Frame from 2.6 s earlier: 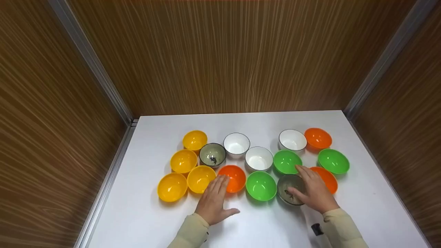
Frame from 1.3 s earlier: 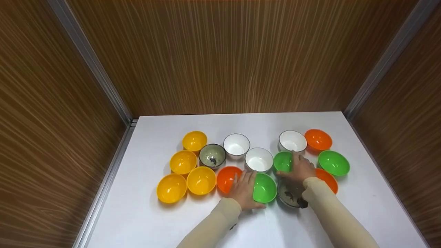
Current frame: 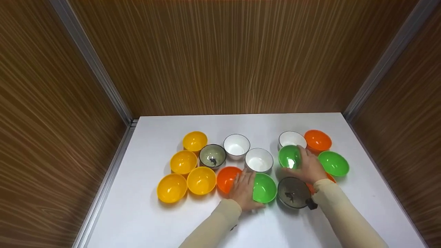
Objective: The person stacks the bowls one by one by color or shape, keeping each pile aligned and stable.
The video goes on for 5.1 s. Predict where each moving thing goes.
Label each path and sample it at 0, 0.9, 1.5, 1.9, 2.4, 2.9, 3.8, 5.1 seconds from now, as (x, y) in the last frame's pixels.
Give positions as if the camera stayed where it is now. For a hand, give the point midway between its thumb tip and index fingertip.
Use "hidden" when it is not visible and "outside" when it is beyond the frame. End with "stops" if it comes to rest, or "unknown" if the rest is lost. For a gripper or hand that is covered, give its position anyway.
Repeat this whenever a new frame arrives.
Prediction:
green plastic bowl: (290, 157) (274, 174) (268, 184) (264, 186) stops
left hand: (264, 186) (254, 193) (255, 192) (256, 191) (254, 191) stops
right hand: (293, 156) (277, 173) (271, 182) (268, 184) (266, 185) (264, 185) (264, 186) (313, 150)

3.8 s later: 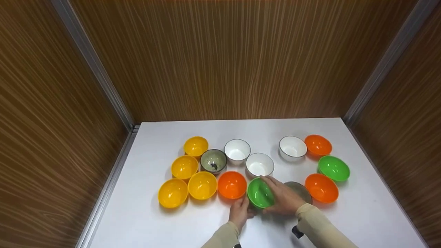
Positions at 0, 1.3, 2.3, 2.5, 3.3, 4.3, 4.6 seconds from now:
green plastic bowl: (333, 169) (333, 169) (332, 167) (331, 166) (331, 165) (331, 157) (323, 152)
right hand: (265, 191) (313, 154) (336, 161) (335, 164) (335, 167) (336, 157) (328, 151)

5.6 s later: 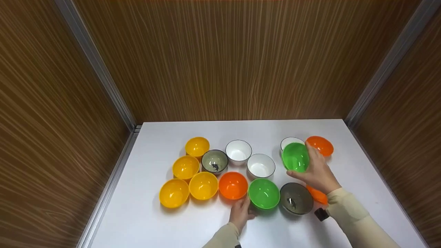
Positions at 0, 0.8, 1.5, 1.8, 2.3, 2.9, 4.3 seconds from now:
green plastic bowl: (296, 158) (271, 180) (262, 190) (261, 191) (261, 192) stops
left hand: (255, 195) (255, 196) (254, 195) (254, 196) (255, 195) (255, 196) (230, 195)
right hand: (299, 155) (274, 177) (265, 188) (264, 188) (264, 189) (264, 189) (327, 167)

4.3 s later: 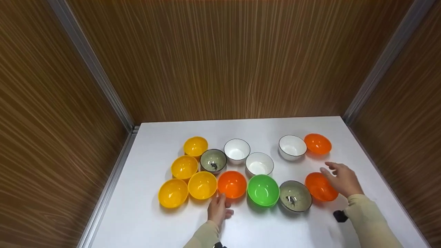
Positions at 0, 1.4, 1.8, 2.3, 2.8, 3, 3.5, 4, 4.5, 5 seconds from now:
orange plastic bowl: (322, 187) (322, 186) (322, 185) (324, 178) (320, 171) (315, 168) (295, 164) (276, 162) (257, 164) (246, 168)
right hand: (325, 164) (335, 180) (336, 179) (338, 172) (334, 165) (329, 161) (309, 156) (289, 153) (270, 153) (258, 157)

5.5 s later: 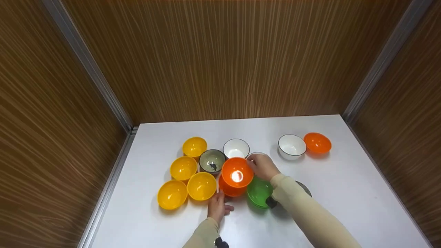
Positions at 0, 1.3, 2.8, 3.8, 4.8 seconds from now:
orange plastic bowl: (237, 172) (232, 179) stops
right hand: (250, 160) (241, 165) (245, 171) (249, 164) (320, 144)

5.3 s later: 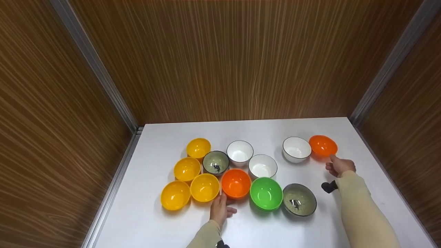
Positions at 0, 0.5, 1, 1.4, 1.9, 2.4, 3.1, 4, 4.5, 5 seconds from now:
orange plastic bowl: (323, 146) (323, 146) (323, 146) (323, 146) (323, 146) (323, 146) (324, 146) (329, 140) (310, 135) (287, 140)
right hand: (334, 156) (334, 157) (331, 154) (328, 153) (327, 153) (325, 155) (324, 155) (339, 150) (324, 141) (302, 140)

